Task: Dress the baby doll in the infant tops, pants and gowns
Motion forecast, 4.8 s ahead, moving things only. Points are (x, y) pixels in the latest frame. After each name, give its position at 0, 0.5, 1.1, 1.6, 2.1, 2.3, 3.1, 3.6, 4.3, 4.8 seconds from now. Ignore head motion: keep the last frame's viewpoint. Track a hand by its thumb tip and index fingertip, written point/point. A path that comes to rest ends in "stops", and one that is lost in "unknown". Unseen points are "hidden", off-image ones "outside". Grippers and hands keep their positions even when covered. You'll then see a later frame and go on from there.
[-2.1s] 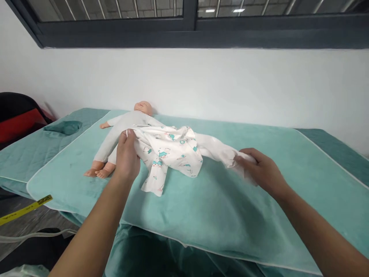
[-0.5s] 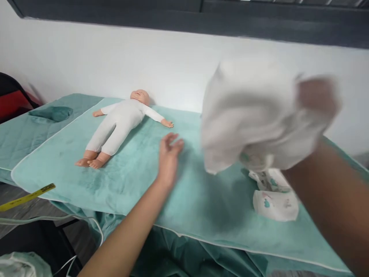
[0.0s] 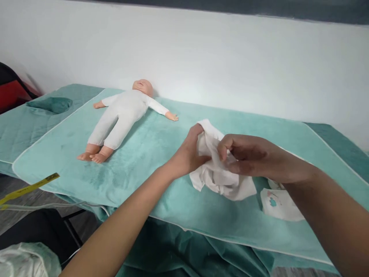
white printed infant top: (220, 169) (196, 147) (205, 155) (215, 166) (194, 155) (194, 146) (194, 147) (196, 150) (192, 146) (191, 146)
left hand: (213, 152)/(210, 129) (162, 112)/(165, 106) (153, 135)/(163, 125) (146, 124)/(147, 116) (184, 142)/(185, 139) (183, 133)/(183, 122) (215, 177)/(217, 168) (165, 139)/(171, 133) (142, 125)/(149, 121) (153, 159)/(158, 158)
right hand: (225, 168)/(223, 163) (250, 133)/(237, 121) (249, 136)/(240, 131) (271, 140)/(262, 136) (200, 145)/(198, 142) (202, 139)/(208, 128) (249, 142)/(249, 142) (228, 144)/(225, 134) (181, 166)/(180, 155) (191, 169)/(189, 174)

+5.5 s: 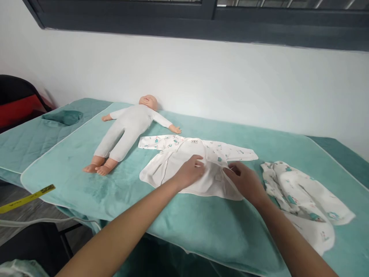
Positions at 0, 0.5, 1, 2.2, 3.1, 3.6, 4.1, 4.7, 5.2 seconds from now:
baby doll with white cloth body: (134, 122) (134, 122) (134, 122) (134, 122) (134, 122) (132, 120) (146, 119) (198, 159) (202, 166)
white printed infant top: (195, 165) (193, 168) (193, 164) (184, 168) (186, 166) (183, 163) (183, 163) (183, 163) (174, 173)
left hand: (198, 172)/(202, 164) (215, 148)/(208, 140) (261, 157)/(246, 140) (153, 153)/(153, 148) (184, 196)/(187, 194) (117, 129)/(116, 127) (130, 122)/(139, 124) (185, 165)/(188, 162) (176, 159)/(182, 158)
right hand: (226, 169)/(229, 171) (241, 157)/(247, 154) (246, 154)/(250, 148) (176, 137)/(177, 137) (190, 138)/(187, 138) (142, 106)/(147, 112) (153, 98)/(153, 104) (202, 130)/(208, 121) (158, 148)/(161, 145)

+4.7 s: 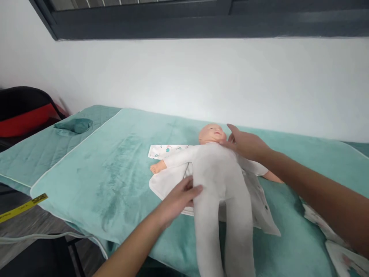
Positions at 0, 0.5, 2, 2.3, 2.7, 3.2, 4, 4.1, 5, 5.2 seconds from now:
baby doll with white cloth body: (218, 175) (223, 184) (232, 181) (228, 180) (228, 176) (220, 170) (209, 172) (210, 172) (192, 175) (189, 174)
white printed infant top: (199, 185) (190, 191) (193, 184) (192, 185) (192, 181) (188, 181) (199, 172) (201, 159) (227, 188) (237, 188)
left hand: (204, 187)/(206, 179) (191, 175)/(197, 173) (173, 158)/(174, 156) (181, 156)/(181, 155) (179, 152)/(179, 157) (194, 147)/(194, 153) (205, 169)/(204, 165) (217, 172)/(217, 167) (224, 149)/(231, 151) (221, 153)/(224, 152)
right hand: (221, 141)/(225, 129) (171, 162)/(173, 157) (188, 155)/(193, 153) (184, 155)/(186, 154) (253, 164)/(255, 179) (230, 170)/(245, 155) (220, 174)/(228, 166) (222, 174)/(229, 167) (251, 162)/(250, 167) (267, 157)/(259, 161)

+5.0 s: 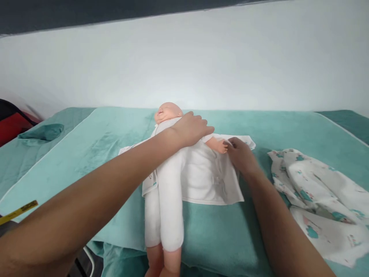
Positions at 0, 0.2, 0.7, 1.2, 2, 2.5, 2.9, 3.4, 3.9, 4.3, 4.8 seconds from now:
baby doll with white cloth body: (166, 165) (164, 165) (179, 166) (177, 169) (177, 169) (176, 168) (175, 144) (160, 155) stops
white printed infant top: (203, 173) (209, 171) (208, 163) (179, 160) (181, 160) (178, 159) (175, 137) (147, 135) stops
white printed infant pants: (320, 200) (320, 200) (320, 200) (320, 200) (311, 183) (210, 204) (196, 160) (163, 175) hidden hidden hidden
left hand: (193, 134)/(202, 136) (192, 139)/(195, 138) (206, 132)/(214, 133) (162, 142)/(167, 141) (120, 160)/(123, 146) (162, 163)/(162, 156) (165, 140)/(163, 134) (183, 153)/(184, 131) (152, 163)/(154, 162) (106, 119)/(111, 119) unknown
right hand: (222, 144)/(222, 148) (231, 136)/(226, 141) (214, 158)/(209, 141) (205, 160)/(198, 159) (300, 195)/(315, 179) (208, 176)/(209, 168) (195, 151)/(199, 135) (198, 147)/(194, 135) (162, 181)/(170, 145) (117, 148)/(155, 137) unknown

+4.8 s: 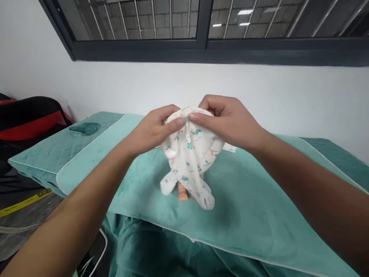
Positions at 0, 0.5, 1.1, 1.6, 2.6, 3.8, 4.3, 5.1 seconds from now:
white printed infant pants: (190, 152) (185, 168) (198, 178) (192, 178) (200, 210) (199, 175) (189, 174) (180, 172)
left hand: (188, 121)/(182, 125) (197, 120)/(195, 127) (194, 145)/(198, 140) (192, 157)/(194, 153) (194, 202)/(198, 196) (196, 156)/(194, 155) (190, 154)/(187, 156) (187, 150)/(183, 153)
right hand: (189, 117)/(203, 123) (192, 107)/(197, 120) (209, 118)/(196, 132) (202, 134)/(188, 140) (199, 214)/(190, 209) (209, 165)/(206, 164) (205, 172)/(202, 161) (184, 168)/(187, 168)

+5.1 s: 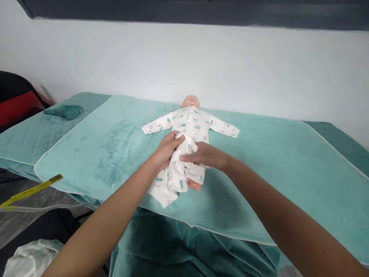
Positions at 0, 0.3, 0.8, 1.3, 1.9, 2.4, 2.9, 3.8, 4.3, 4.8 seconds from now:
white printed infant pants: (180, 168) (182, 170) (182, 169) (186, 165) (185, 167) (186, 166) (187, 163) (183, 179) (183, 187) (185, 185)
left hand: (186, 137)/(181, 140) (188, 141)/(183, 144) (188, 151)/(188, 152) (190, 142)/(192, 143) (188, 148)/(192, 152) (183, 146)/(188, 148) (183, 147)/(188, 145) (180, 176)/(177, 168) (180, 192)/(178, 185) (182, 189)/(182, 176)
right hand: (182, 158)/(185, 158) (178, 152)/(183, 159) (194, 151)/(191, 149) (197, 147)/(194, 144) (186, 151)/(181, 147) (185, 158)/(180, 153) (185, 161)/(182, 157) (183, 165)/(184, 165) (182, 173)/(181, 169) (185, 178)/(185, 173)

